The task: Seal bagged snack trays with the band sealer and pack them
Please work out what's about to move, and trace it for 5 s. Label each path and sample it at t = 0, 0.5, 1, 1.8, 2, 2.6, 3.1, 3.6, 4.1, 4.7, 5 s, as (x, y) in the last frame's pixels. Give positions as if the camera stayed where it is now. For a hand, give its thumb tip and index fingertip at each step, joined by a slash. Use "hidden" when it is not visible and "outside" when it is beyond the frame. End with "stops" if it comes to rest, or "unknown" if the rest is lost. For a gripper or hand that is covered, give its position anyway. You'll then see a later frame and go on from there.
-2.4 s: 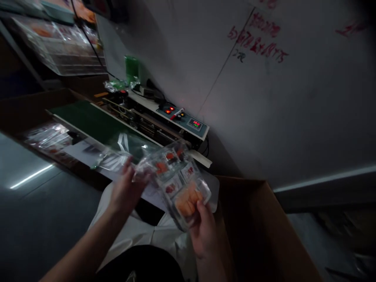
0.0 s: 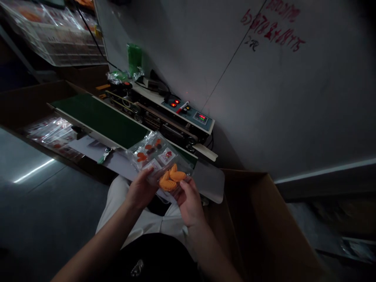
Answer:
bagged clear snack tray: (162, 164) (182, 168) (191, 195) (187, 186) (182, 180) (178, 190) (184, 183) (199, 187) (197, 182) stops
left hand: (157, 166)/(162, 158) (145, 161)/(143, 150) (146, 148)/(150, 148) (168, 172)/(162, 161) (176, 179)/(172, 173) (171, 199)/(176, 177) (192, 170)/(187, 159) (201, 172)/(198, 167) (198, 156)/(192, 157) (201, 154)/(193, 156) (200, 152)/(190, 153)
right hand: (180, 179)/(179, 175) (201, 180)/(197, 174) (218, 200)/(214, 190) (206, 193)/(205, 186) (200, 191)/(198, 183) (195, 184)/(194, 167) (207, 177)/(204, 164) (227, 166)/(221, 167) (216, 168)/(212, 165) (216, 171)/(218, 163) (214, 172)/(221, 163)

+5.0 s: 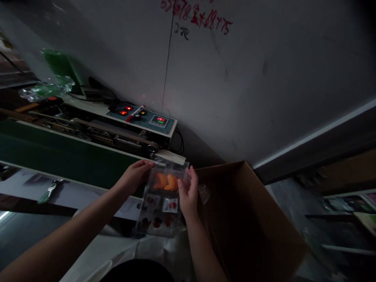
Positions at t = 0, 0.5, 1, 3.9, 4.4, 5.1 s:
bagged clear snack tray: (162, 199) (164, 196) (160, 190) outside hidden hidden
bagged clear snack tray: hidden hidden hidden (148, 202) (131, 215) (117, 195)
left hand: (158, 164)/(151, 166) (159, 163)/(156, 164) (160, 157)/(156, 158) (113, 218)/(121, 194) (97, 214)/(106, 202) (99, 195)/(103, 185)

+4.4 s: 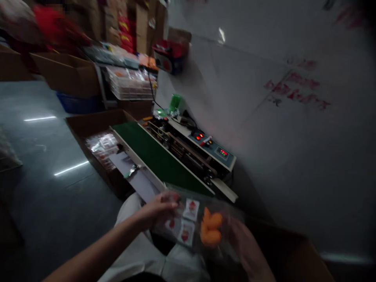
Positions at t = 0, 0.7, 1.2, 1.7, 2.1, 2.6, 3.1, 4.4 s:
bagged clear snack tray: (193, 222) (187, 198) (191, 200) (180, 216) (179, 227) (181, 203) (181, 200) (204, 244)
left hand: (179, 206)/(177, 200) (175, 191)/(178, 185) (164, 188)/(170, 181) (162, 192)/(181, 198) (157, 192)/(180, 202) (162, 188)/(176, 188) (180, 201)/(177, 184) (171, 175)/(170, 178)
right hand: (230, 220)/(223, 217) (210, 216)/(206, 213) (215, 225)/(207, 217) (202, 199)/(207, 182) (178, 190)/(177, 185) (226, 230)/(224, 238) (202, 223)/(202, 221) (234, 251)/(225, 237)

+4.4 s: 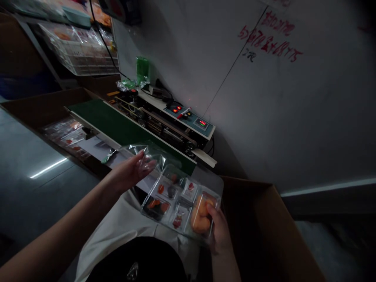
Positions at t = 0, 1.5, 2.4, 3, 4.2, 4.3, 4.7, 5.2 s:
bagged clear snack tray: (183, 205) (174, 197) (173, 200) (168, 200) (154, 190) (150, 187) (167, 185) (175, 187)
left hand: (146, 152)/(145, 155) (155, 166)/(151, 165) (144, 157)/(142, 164) (153, 171)/(157, 172) (131, 179)/(137, 175) (142, 179)/(144, 174) (159, 225)/(162, 214) (176, 184)/(171, 176)
right hand: (208, 204)/(203, 196) (199, 196)/(196, 191) (197, 197)/(196, 193) (193, 198)/(192, 194) (177, 193)/(176, 188) (175, 192)/(174, 186) (188, 185)/(190, 179) (208, 194)/(206, 159)

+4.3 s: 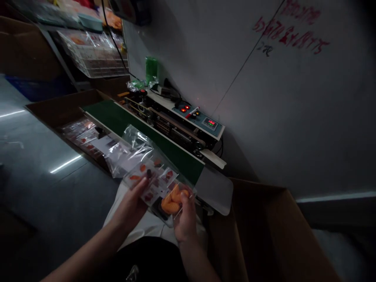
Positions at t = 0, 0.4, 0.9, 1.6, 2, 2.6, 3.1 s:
bagged clear snack tray: (159, 186) (175, 185) (184, 188) (192, 192) (196, 195) (202, 190) (202, 186)
left hand: (150, 179)/(153, 174) (168, 226)/(171, 215) (185, 185)/(180, 176) (190, 159)/(184, 162) (195, 167)/(192, 166) (206, 159)/(199, 161) (205, 158)/(199, 157)
right hand: (184, 193)/(182, 187) (197, 185)/(199, 180) (220, 197)/(216, 160) (231, 178)/(216, 167) (214, 181)/(222, 171) (220, 180)/(226, 170) (222, 176)/(227, 168)

